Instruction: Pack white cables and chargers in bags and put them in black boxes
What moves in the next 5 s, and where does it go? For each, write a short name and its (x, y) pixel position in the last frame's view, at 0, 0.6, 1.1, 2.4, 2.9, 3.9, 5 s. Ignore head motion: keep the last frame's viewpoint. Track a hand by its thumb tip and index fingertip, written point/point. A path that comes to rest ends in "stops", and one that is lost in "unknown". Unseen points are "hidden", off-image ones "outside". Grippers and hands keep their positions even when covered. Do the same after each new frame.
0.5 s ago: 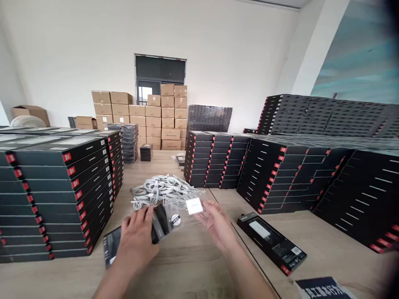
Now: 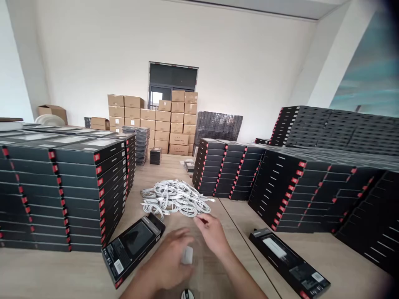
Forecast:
clear plastic pack with white charger: (187, 260) (179, 260) (193, 271) stops
coiled white cable: hidden (198, 180) (182, 230) (190, 222) (191, 229) (186, 227) (192, 240)
left hand: (190, 264)/(196, 239) (185, 228)/(187, 220) (184, 222)/(185, 225) (185, 223)/(181, 238) (192, 235)/(192, 237) (187, 236)/(187, 232) (197, 237)/(198, 246)
right hand: (193, 217)/(191, 221) (207, 183)/(202, 186) (190, 219)/(187, 214) (204, 210)/(200, 212) (210, 208)/(205, 214) (192, 219)/(193, 230) (196, 215)/(187, 216)

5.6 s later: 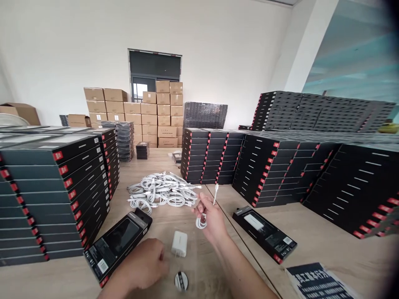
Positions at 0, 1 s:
clear plastic pack with white charger: (180, 253) (151, 201)
coiled white cable: (203, 218) (173, 212)
left hand: (164, 266)/(160, 269) (164, 213)/(160, 204)
right hand: (201, 192)/(200, 198) (184, 203)/(177, 193)

